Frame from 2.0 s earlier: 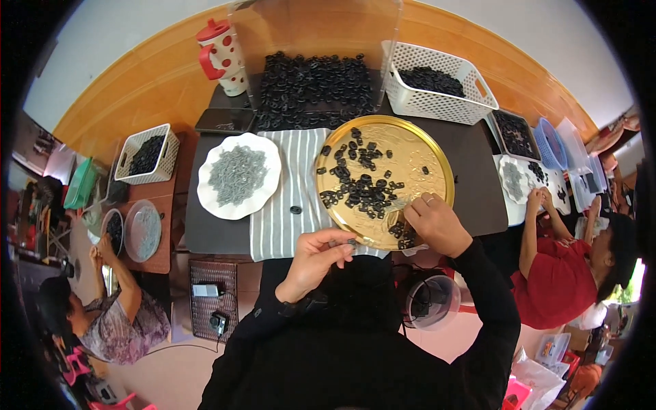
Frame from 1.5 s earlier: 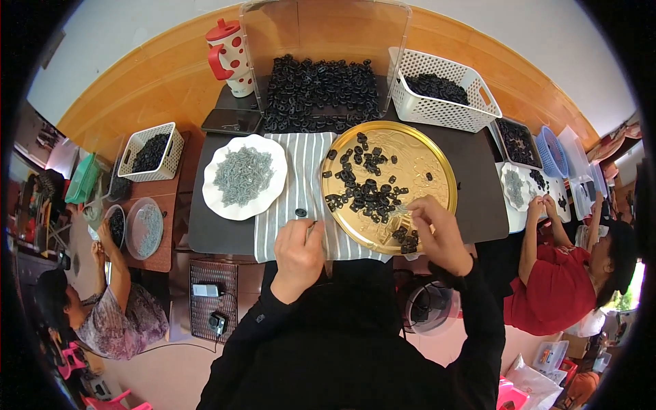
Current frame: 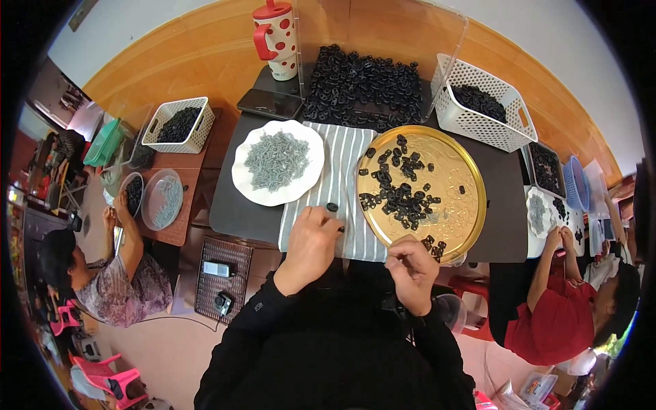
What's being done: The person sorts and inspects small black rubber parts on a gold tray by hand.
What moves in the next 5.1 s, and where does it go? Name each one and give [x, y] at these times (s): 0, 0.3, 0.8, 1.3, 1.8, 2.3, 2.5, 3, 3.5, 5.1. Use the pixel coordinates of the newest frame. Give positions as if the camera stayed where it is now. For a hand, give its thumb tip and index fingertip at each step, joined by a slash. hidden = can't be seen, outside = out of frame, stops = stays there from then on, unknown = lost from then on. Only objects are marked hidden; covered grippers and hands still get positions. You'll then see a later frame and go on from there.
black oval part: [332, 207] [332, 207] [332, 207] [332, 207] [332, 207] [332, 207] [332, 207] [332, 207] [332, 207] [352, 236]
small black insert piece: [340, 230] [364, 246] [369, 250] [365, 250] [367, 253] [365, 248] [365, 246] [365, 247] [328, 243] [348, 249]
left hand: [335, 233]/[340, 223] [357, 246]/[361, 242] [360, 250]/[365, 245] [359, 250]/[364, 246] [359, 250]/[364, 248] [358, 249]/[367, 244] [357, 247]/[365, 241] [356, 246]/[363, 244] [320, 241]/[323, 237] [341, 249]/[348, 230]
right hand: [393, 259]/[395, 253] [378, 244]/[383, 237] [378, 244]/[380, 238] [374, 244]/[372, 237] [376, 244]/[373, 234] [372, 251]/[371, 245] [373, 248]/[373, 245] [377, 240]/[373, 235] [346, 222]/[343, 216] [361, 236]/[354, 229]

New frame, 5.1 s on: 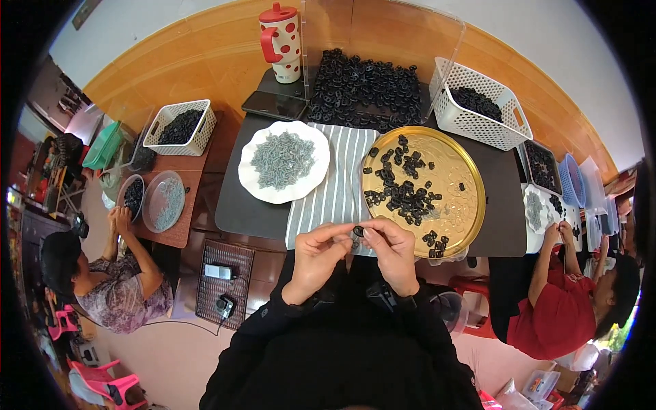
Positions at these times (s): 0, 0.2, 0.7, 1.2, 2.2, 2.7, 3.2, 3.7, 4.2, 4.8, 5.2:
black oval part: [359, 232] [358, 232] [357, 233] [357, 234] [358, 235] [361, 242] [363, 246] [362, 244] [361, 246] stops
left hand: [348, 244]/[355, 226] [348, 244]/[353, 225] [348, 244]/[354, 226] [349, 243]/[354, 227] [349, 240]/[353, 226] [352, 250]/[356, 233] [356, 254]/[358, 235] stops
right hand: [367, 231]/[360, 225] [366, 232]/[360, 226] [367, 230]/[361, 227] [366, 235]/[362, 229] [357, 247]/[361, 228] [359, 254]/[364, 233] [361, 255]/[366, 237] [367, 251]/[368, 234] [372, 244]/[367, 240] [369, 248]/[364, 241] [361, 259]/[364, 241]

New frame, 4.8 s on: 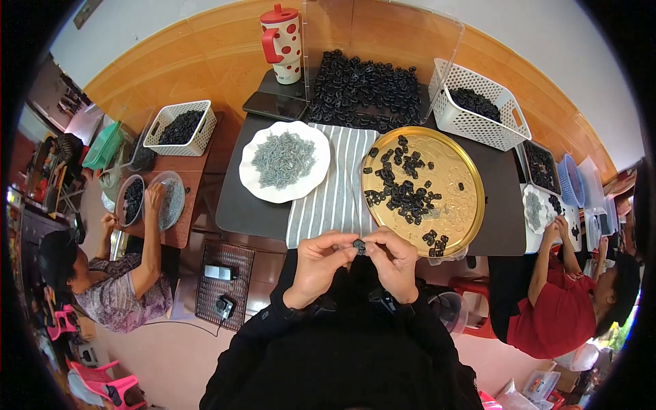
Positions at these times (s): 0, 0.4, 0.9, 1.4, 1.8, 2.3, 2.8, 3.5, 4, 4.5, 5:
black oval part: [359, 244] [362, 247] [368, 255] hidden hidden hidden hidden hidden hidden hidden hidden
left hand: [354, 252]/[358, 235] [355, 255]/[359, 238] [364, 264]/[367, 249] [363, 260]/[367, 242] [347, 246]/[351, 234] [353, 252]/[357, 242] [382, 251]/[387, 238] [368, 243]/[373, 232] [370, 247]/[375, 238] [370, 245]/[375, 236] [375, 248]/[380, 235]
right hand: [369, 247]/[365, 240] [362, 258]/[365, 240] [368, 261]/[374, 247] [408, 250]/[406, 243] [476, 149]/[472, 148] [425, 195]/[424, 187] [417, 228]/[417, 230] [457, 213]/[454, 205] [442, 216]/[440, 208] [444, 217]/[441, 209] [436, 228]/[435, 229]

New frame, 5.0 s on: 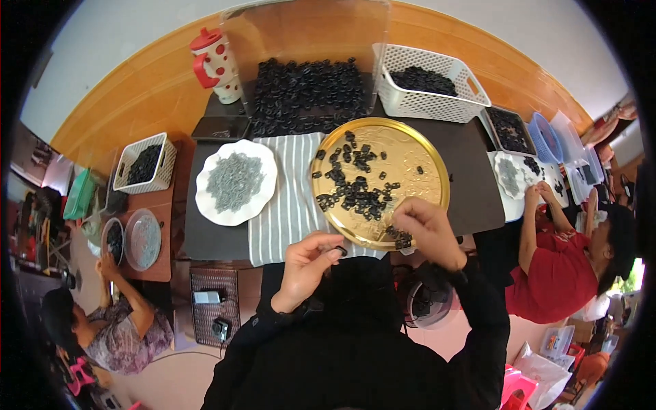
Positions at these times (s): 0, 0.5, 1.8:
black oval part: [341, 251] [320, 237] [305, 230]
left hand: [336, 252]/[339, 238] [318, 243]/[321, 232] [351, 224]/[355, 214]
right hand: [395, 220]/[396, 221] [352, 256]/[354, 254] [393, 250]/[395, 250]

